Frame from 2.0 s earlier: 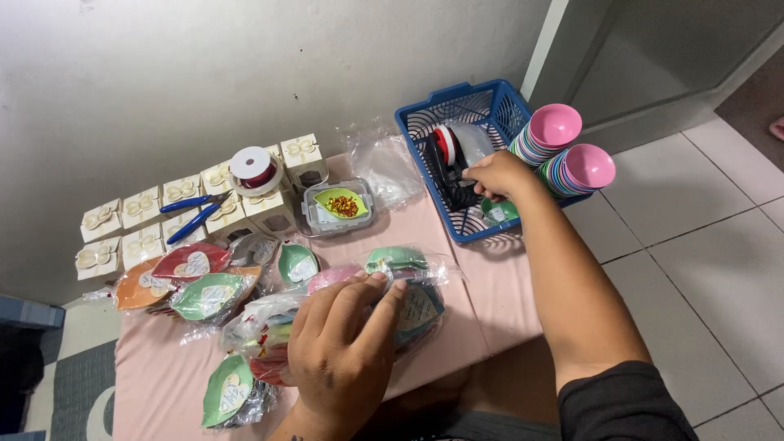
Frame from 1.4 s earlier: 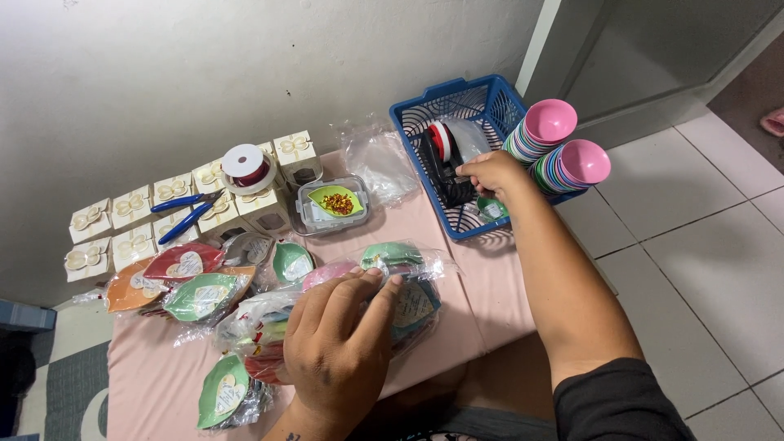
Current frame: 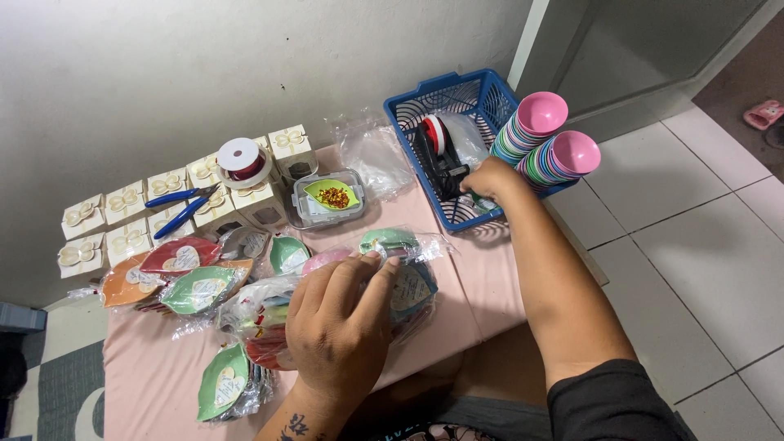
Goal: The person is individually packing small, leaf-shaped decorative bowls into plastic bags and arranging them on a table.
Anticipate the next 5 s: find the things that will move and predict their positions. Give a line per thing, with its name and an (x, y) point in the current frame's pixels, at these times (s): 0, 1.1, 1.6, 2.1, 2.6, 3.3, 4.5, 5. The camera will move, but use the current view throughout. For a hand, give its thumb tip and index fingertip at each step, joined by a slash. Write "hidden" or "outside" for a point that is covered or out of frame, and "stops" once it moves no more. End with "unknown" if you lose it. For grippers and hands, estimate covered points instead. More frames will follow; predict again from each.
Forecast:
large clear bag of colorful leaf bowls: (331, 306) (319, 320) (318, 321) (320, 320) (322, 318) (324, 321) (340, 312) (351, 297)
left hand: (383, 276)/(390, 259) (386, 282)/(387, 263) (385, 281)/(384, 268) (384, 282)/(385, 268) (387, 284)/(386, 268) (385, 276)/(388, 243) (278, 379)/(201, 327) (302, 354)/(257, 301)
right hand: (466, 191)/(473, 187) (418, 306)/(413, 248) (414, 295)/(411, 272) (417, 295)/(406, 265) (412, 293)/(437, 221) (409, 288)/(438, 220) (409, 326)/(431, 255) (411, 291)/(438, 225)

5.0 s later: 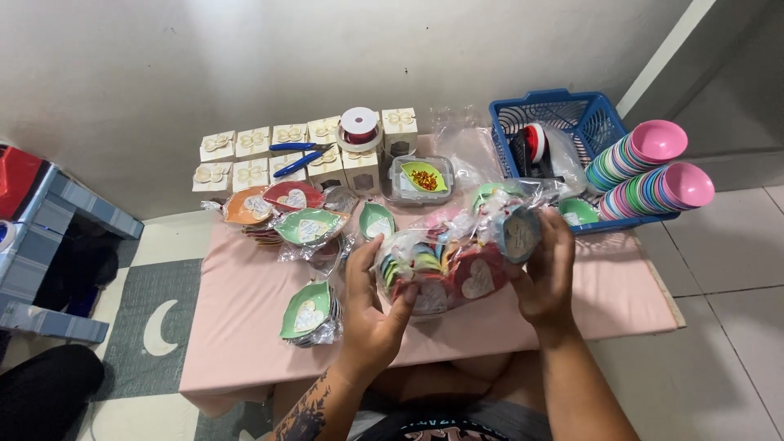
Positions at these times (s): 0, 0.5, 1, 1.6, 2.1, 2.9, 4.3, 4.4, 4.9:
left hand: (416, 291)/(381, 238) (400, 273)/(397, 225) (402, 281)/(389, 223) (386, 263)/(396, 238) (385, 257)/(398, 240) (400, 263)/(410, 262) (396, 285)/(408, 279) (422, 295)/(408, 271) (418, 276)/(408, 251)
right hand: (506, 269)/(547, 215) (420, 285)/(411, 258) (410, 285)/(402, 262) (402, 289)/(395, 271) (392, 294)/(382, 273) (432, 301)/(426, 277) (430, 278)/(423, 263) (432, 276)/(428, 264) (429, 272)/(424, 263)

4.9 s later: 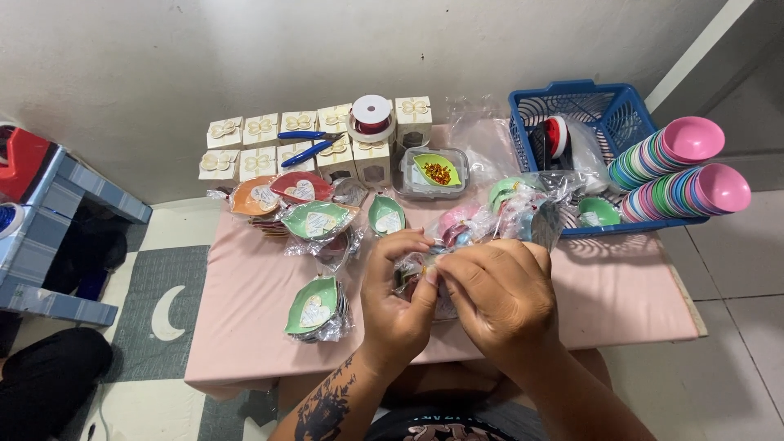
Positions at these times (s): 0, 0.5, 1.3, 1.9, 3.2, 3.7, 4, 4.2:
left hand: (434, 276)/(426, 250) (428, 275)/(426, 264) (429, 299)/(420, 300) (426, 270)/(410, 243) (412, 268)/(397, 247) (414, 263)/(400, 244) (419, 266)/(405, 245) (421, 267)/(408, 246)
right hand: (446, 273)/(442, 264) (437, 274)/(433, 270) (440, 286)/(434, 277) (451, 291)/(441, 282) (568, 167)/(562, 172) (574, 178)/(569, 183) (572, 188)/(568, 192) (572, 189)/(570, 194)

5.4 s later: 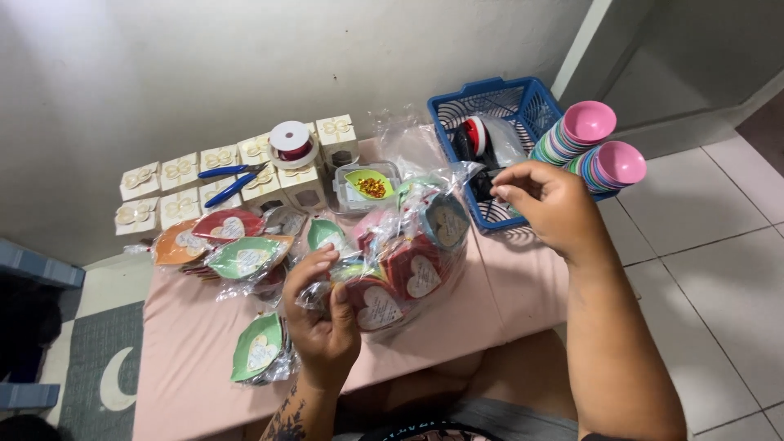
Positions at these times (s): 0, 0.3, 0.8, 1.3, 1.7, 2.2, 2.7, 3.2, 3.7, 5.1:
large clear bag of colorful leaf bowls: (398, 266) (396, 265) (384, 263) (382, 263) (381, 262) (384, 262) (393, 263) (405, 265) (389, 272) (418, 316)
left hand: (346, 284)/(326, 266) (341, 286)/(330, 268) (346, 288)/(326, 268) (346, 290)/(324, 269) (346, 290)/(324, 269) (356, 290)/(331, 273) (363, 293)/(337, 273) (378, 309)/(325, 253) (387, 311)/(327, 263) (415, 304)/(414, 262)
right hand: (503, 193)/(497, 184) (424, 280)/(418, 262) (363, 310)/(357, 267) (362, 310)/(347, 283) (359, 311)/(348, 279) (366, 308)/(358, 274) (387, 325)/(394, 255) (476, 269)/(495, 236) (454, 293)/(461, 236) (423, 295)/(422, 261)

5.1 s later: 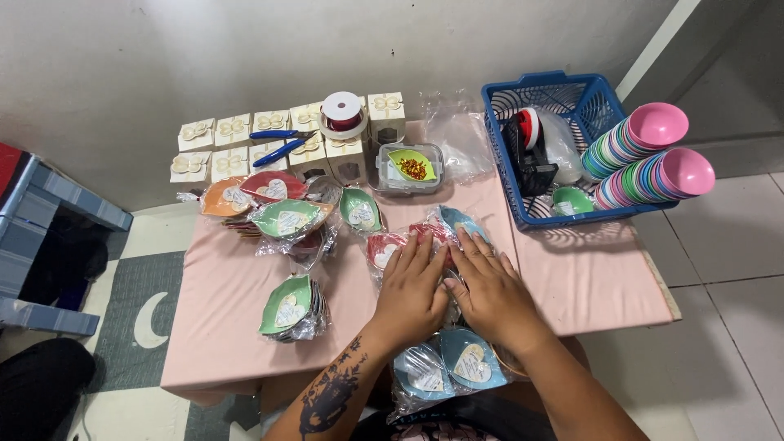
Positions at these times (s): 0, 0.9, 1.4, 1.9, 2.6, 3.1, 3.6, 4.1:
large clear bag of colorful leaf bowls: (441, 300) (465, 279) (448, 272) (430, 275) (443, 275) (452, 288) (463, 292) (256, 349)
left hand: (440, 287)/(444, 246) (403, 313)/(395, 262) (431, 343)/(431, 299) (398, 339)/(374, 297) (379, 324)/(366, 285) (383, 346)/(375, 312) (371, 358)/(353, 294) (174, 422)/(187, 348)
right hand: (448, 280)/(451, 247) (528, 293)/(532, 246) (497, 303)/(516, 263) (425, 281)/(441, 230) (496, 317)/(526, 277) (501, 301)/(497, 282) (530, 290)/(515, 278) (376, 325)/(363, 271)

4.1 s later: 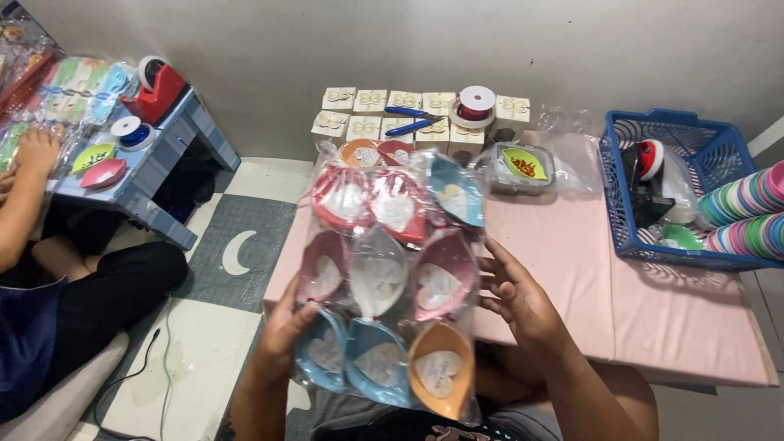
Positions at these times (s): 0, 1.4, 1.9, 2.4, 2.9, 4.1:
large clear bag of colorful leaf bowls: (382, 279) (328, 291) (321, 278) (322, 279) (321, 281) (326, 285)
wrapped leaf bowl stack with green top: hidden (419, 278) (570, 209) (577, 208) stops
small wrapped green leaf bowl stack: (464, 200) (464, 200) (464, 200) (464, 200) (485, 208) (530, 224)
left hand: (315, 312)/(322, 262) (268, 317)/(278, 291) (267, 301)/(277, 279) (268, 301)/(278, 282) (266, 303)/(276, 284) (272, 303)/(284, 280)
right hand: (506, 284)/(484, 244) (421, 277)/(422, 252) (569, 214)/(593, 200) (478, 206)/(488, 176) (480, 228)/(486, 206) (406, 214)/(434, 180)

